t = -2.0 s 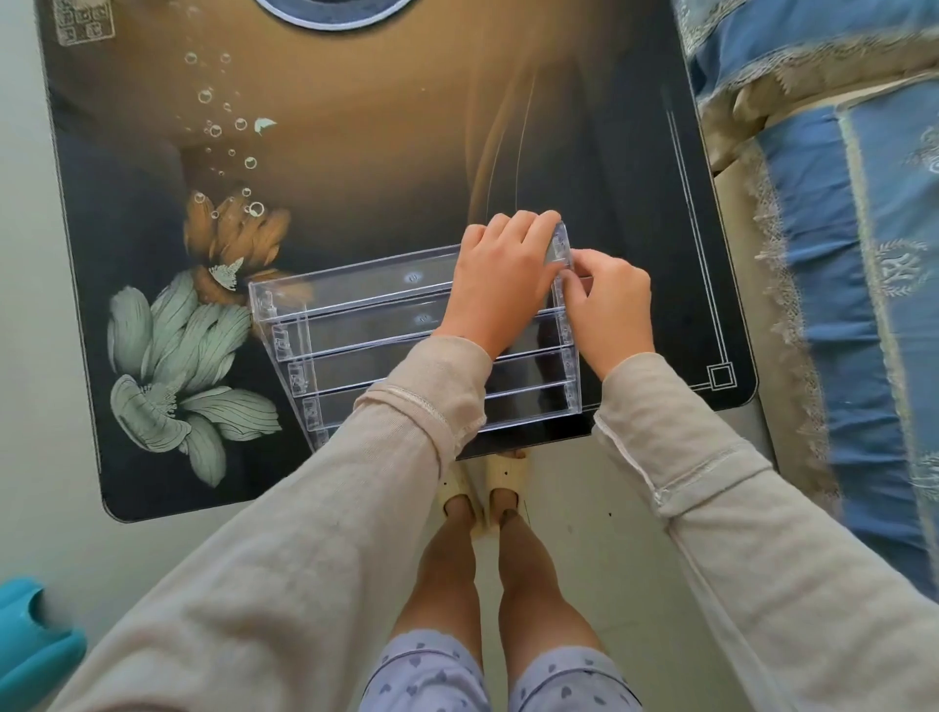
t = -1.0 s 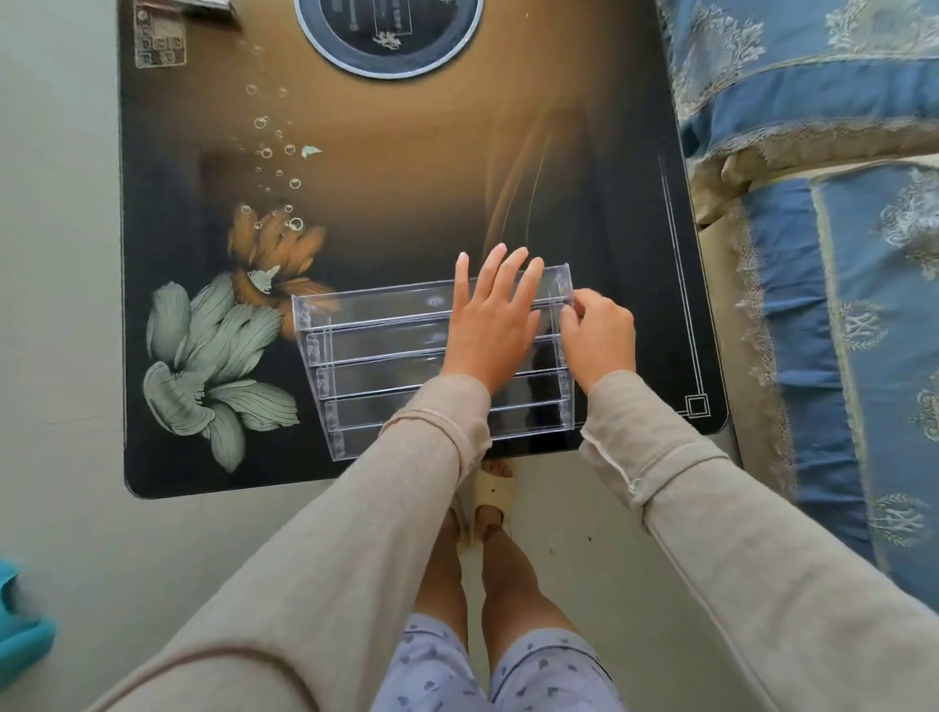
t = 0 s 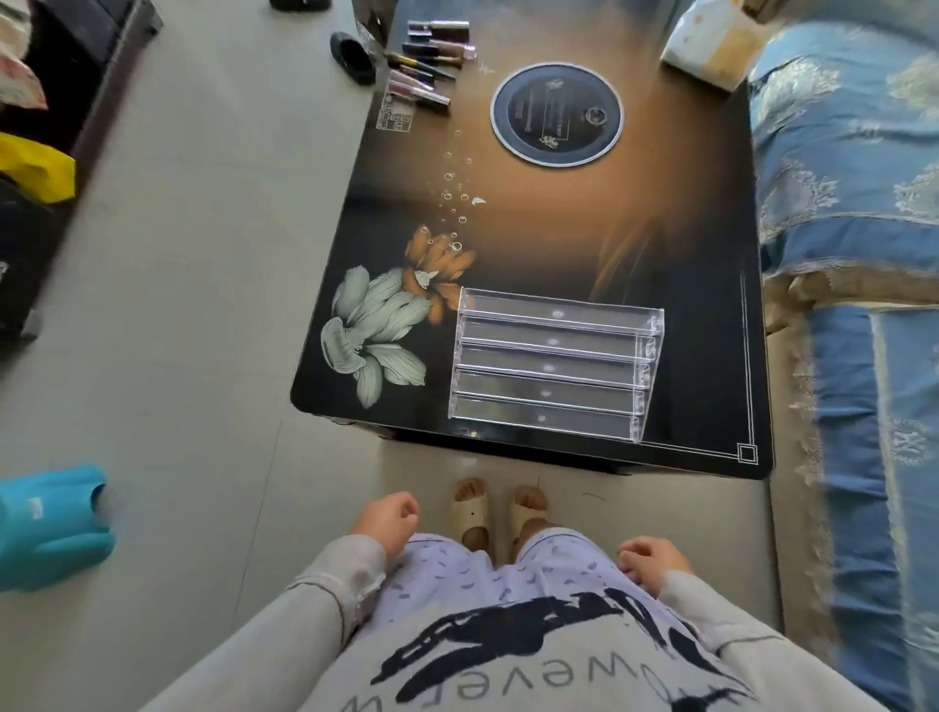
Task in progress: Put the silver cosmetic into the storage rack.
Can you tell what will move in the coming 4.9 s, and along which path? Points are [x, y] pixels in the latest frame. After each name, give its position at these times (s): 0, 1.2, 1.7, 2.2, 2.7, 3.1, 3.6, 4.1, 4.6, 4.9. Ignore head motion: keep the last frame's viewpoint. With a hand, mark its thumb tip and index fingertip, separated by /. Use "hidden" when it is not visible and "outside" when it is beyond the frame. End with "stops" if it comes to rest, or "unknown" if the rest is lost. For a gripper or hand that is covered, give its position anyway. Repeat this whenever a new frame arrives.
left hand: [407, 517]/[421, 519] outside outside [20, 650]/[31, 639] outside outside [45, 182]/[56, 182] [117, 97]/[121, 97] outside outside
right hand: [632, 565]/[618, 563] [374, 546]/[367, 555] [324, 525]/[329, 527] [201, 436]/[206, 440] [194, 350]/[198, 357] [202, 334]/[207, 343] [221, 216]/[218, 214] [258, 116]/[252, 114] [253, 99]/[251, 106] [236, 103]/[236, 107]

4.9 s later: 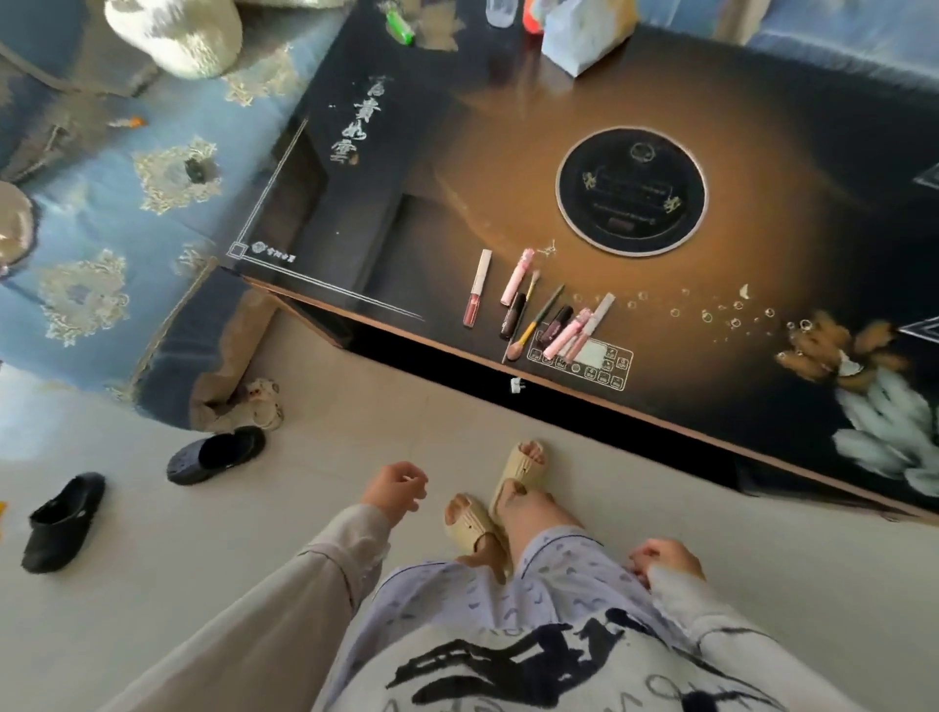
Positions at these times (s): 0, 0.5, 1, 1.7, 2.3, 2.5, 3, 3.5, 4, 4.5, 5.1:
silver-capped lip gloss tube: [477, 288] [477, 288] [477, 288] [480, 275] [433, 384] [422, 382] [531, 372] [697, 479] [801, 562] outside outside
silver-capped lip gloss tube: [588, 327] [588, 327] [588, 327] [612, 326] [624, 435] [627, 460] [626, 563] outside outside outside outside
left hand: [408, 486]/[423, 486] [422, 446]/[433, 447] [476, 311]/[461, 298] [473, 290]/[463, 283] [417, 399]/[415, 395] [409, 402]/[408, 392] [506, 372]/[509, 368] [671, 469]/[678, 467] [779, 554]/[780, 552] outside outside
right hand: [636, 561]/[626, 565] [635, 455]/[624, 455] [582, 345]/[593, 341] [598, 343]/[610, 349] [617, 461]/[623, 458] [627, 490]/[627, 480] [611, 590]/[618, 582] outside outside outside outside

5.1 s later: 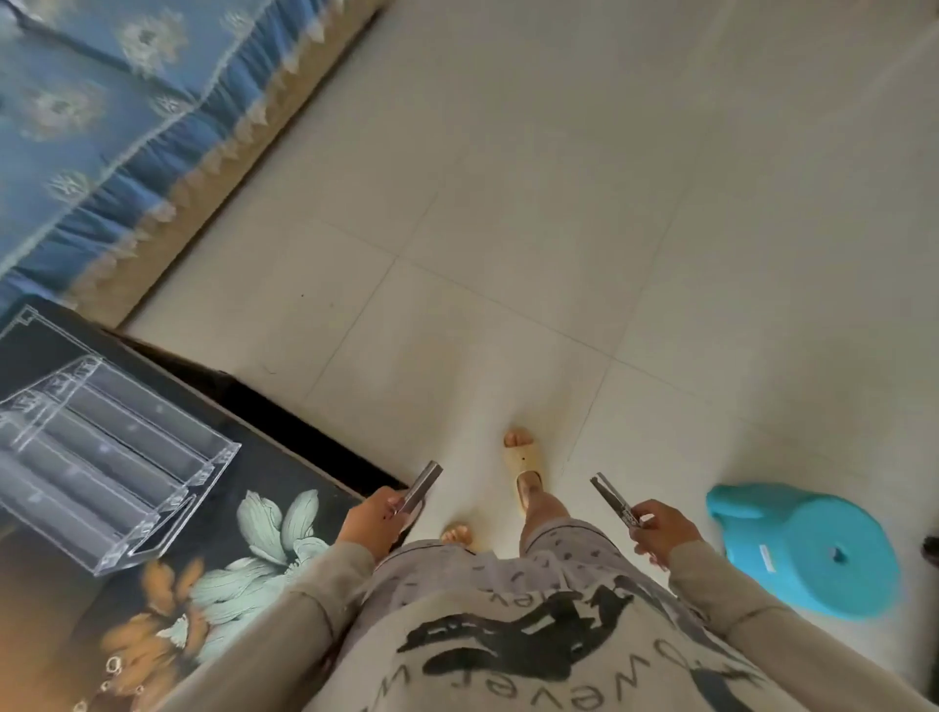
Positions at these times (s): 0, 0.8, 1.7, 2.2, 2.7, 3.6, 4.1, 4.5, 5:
silver-capped lip gloss tube: [420, 487] [333, 439] [192, 350] [251, 330] [197, 383] outside outside outside outside
silver-capped lip gloss tube: [616, 502] [468, 287] [241, 203] [146, 243] [145, 273] outside outside outside outside
left hand: [399, 512]/[405, 509] [341, 471]/[346, 460] [216, 365]/[214, 363] [285, 325]/[273, 318] [239, 382]/[218, 374] outside [9, 517]/outside [12, 508]/[0, 525] [13, 509]/outside
right hand: [637, 534]/[630, 519] [487, 289]/[480, 290] [256, 190]/[254, 198] [159, 221]/[147, 227] [147, 243]/[151, 258] outside outside outside outside

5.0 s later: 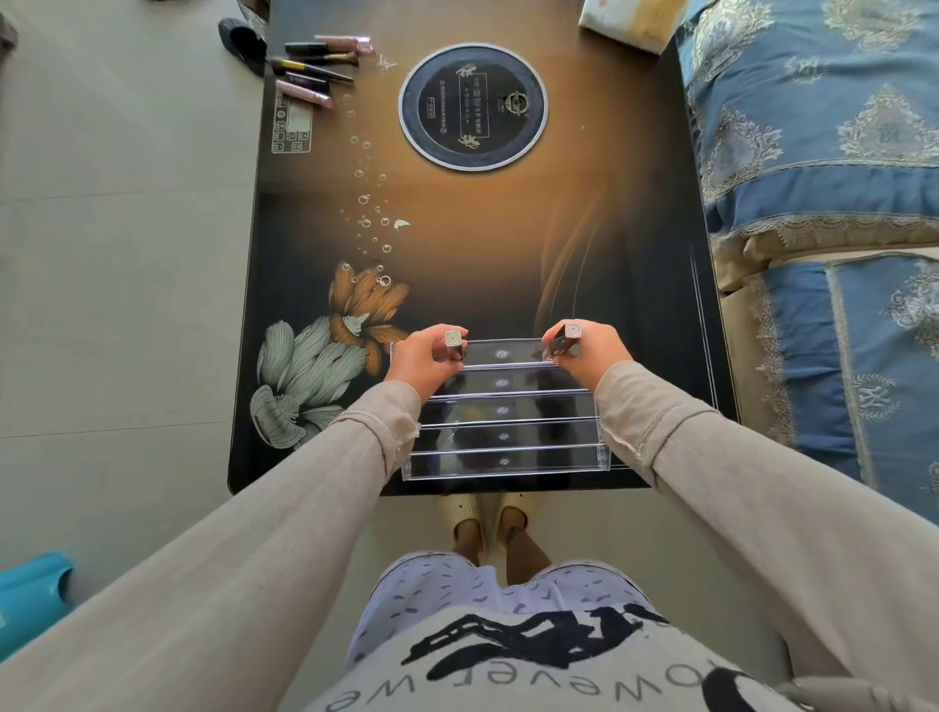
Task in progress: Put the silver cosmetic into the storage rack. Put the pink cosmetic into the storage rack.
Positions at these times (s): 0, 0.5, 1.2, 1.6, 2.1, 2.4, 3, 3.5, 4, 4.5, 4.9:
left hand: [459, 365]/[463, 336] [444, 379]/[443, 338] [355, 569]/[366, 568] [365, 640]/[371, 623] outside outside outside outside outside outside outside
right hand: [554, 348]/[549, 340] [572, 366]/[570, 331] [611, 565]/[607, 570] [588, 531]/[586, 538] [454, 562]/[446, 585] [402, 578]/[407, 599] [350, 604]/[352, 616] [153, 507]/[126, 525] [101, 427]/[99, 433] [113, 393]/[77, 392] [122, 235]/[102, 235]

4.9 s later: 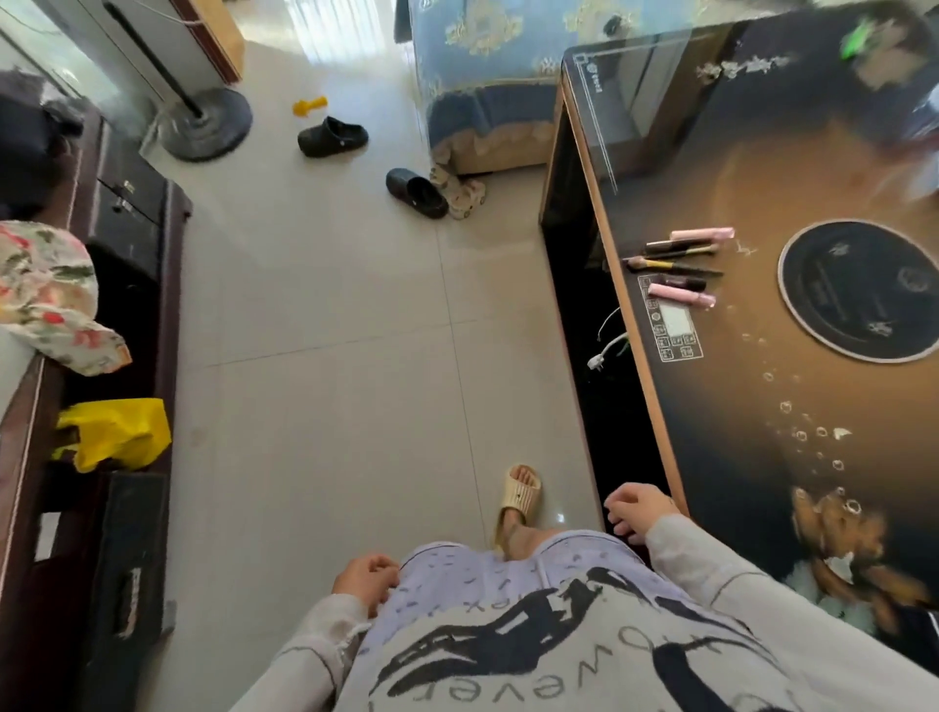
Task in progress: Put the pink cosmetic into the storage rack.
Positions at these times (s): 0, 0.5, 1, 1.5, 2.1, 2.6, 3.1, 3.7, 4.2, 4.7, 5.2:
pink cosmetic tube: [701, 235] [701, 235] [701, 235] [701, 235] [701, 235] [709, 238] [654, 213] [568, 184] [629, 314] [583, 435] [634, 600]
pink cosmetic tube: [681, 295] [681, 295] [681, 295] [681, 295] [681, 295] [676, 301] [664, 292] [573, 335] [456, 390] [372, 544] [404, 709]
left hand: [389, 578]/[399, 578] [389, 395]/[398, 390] [467, 232]/[478, 234] [489, 224]/[498, 221] [623, 210]/[619, 222] [714, 236]/[707, 232] [665, 208]/[660, 211] [582, 185]/[579, 191] [631, 309]/[632, 320] [576, 445]/[578, 434] [633, 603]/[632, 602]
right hand: [617, 507]/[608, 514] [596, 395]/[587, 393] [555, 418]/[539, 412] [606, 341]/[600, 329] [656, 304]/[652, 312] [693, 300]/[689, 311] [675, 287]/[676, 295] [591, 325]/[579, 336] [463, 392]/[453, 379] [389, 559]/[385, 552] outside

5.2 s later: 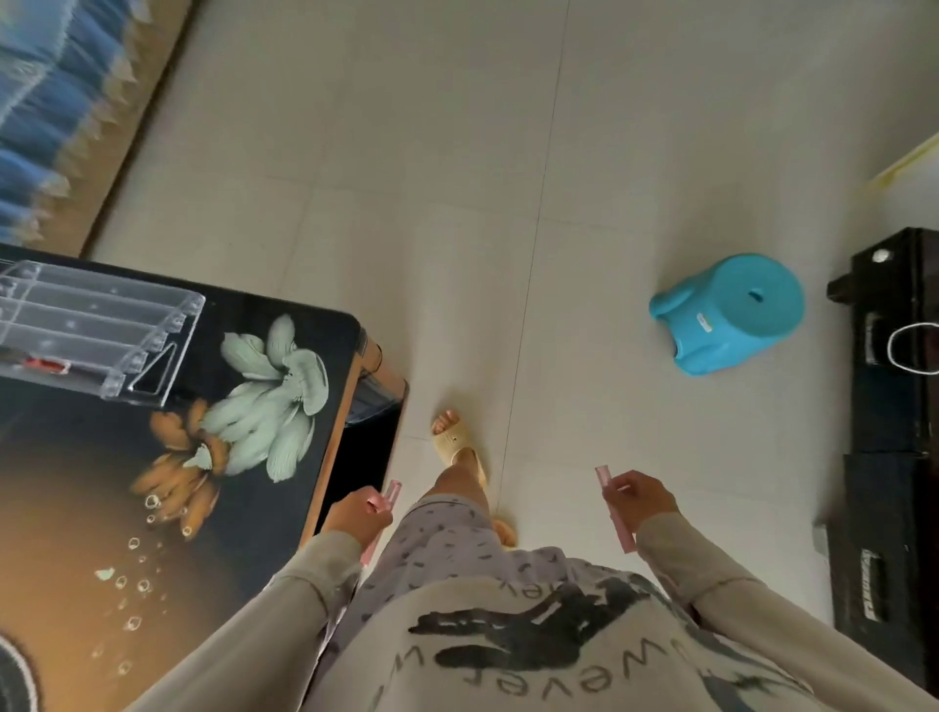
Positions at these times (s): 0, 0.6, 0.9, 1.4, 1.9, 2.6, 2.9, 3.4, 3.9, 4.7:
pink cosmetic tube: [381, 514] [386, 309] [370, 289] [360, 289] [200, 195] [216, 184] [214, 178] [166, 232] [136, 239] [23, 336]
pink cosmetic tube: [616, 508] [587, 325] [539, 196] [433, 118] [322, 73] [132, 43] [91, 80] [44, 140] [2, 186] outside
left hand: [383, 514]/[384, 514] [384, 295]/[386, 303] [358, 291]/[371, 295] [349, 274]/[353, 288] [185, 182]/[198, 187] [209, 185]/[207, 167] [208, 181]/[207, 157] [165, 224]/[163, 221] [137, 243]/[113, 232] [3, 327]/[18, 338]
right hand: [608, 479]/[609, 493] [574, 292]/[584, 318] [519, 184]/[534, 203] [416, 117]/[424, 125] [311, 80]/[324, 80] [118, 55]/[130, 61] [83, 97]/[93, 97] [44, 152]/[52, 150] [10, 193]/[19, 201] outside

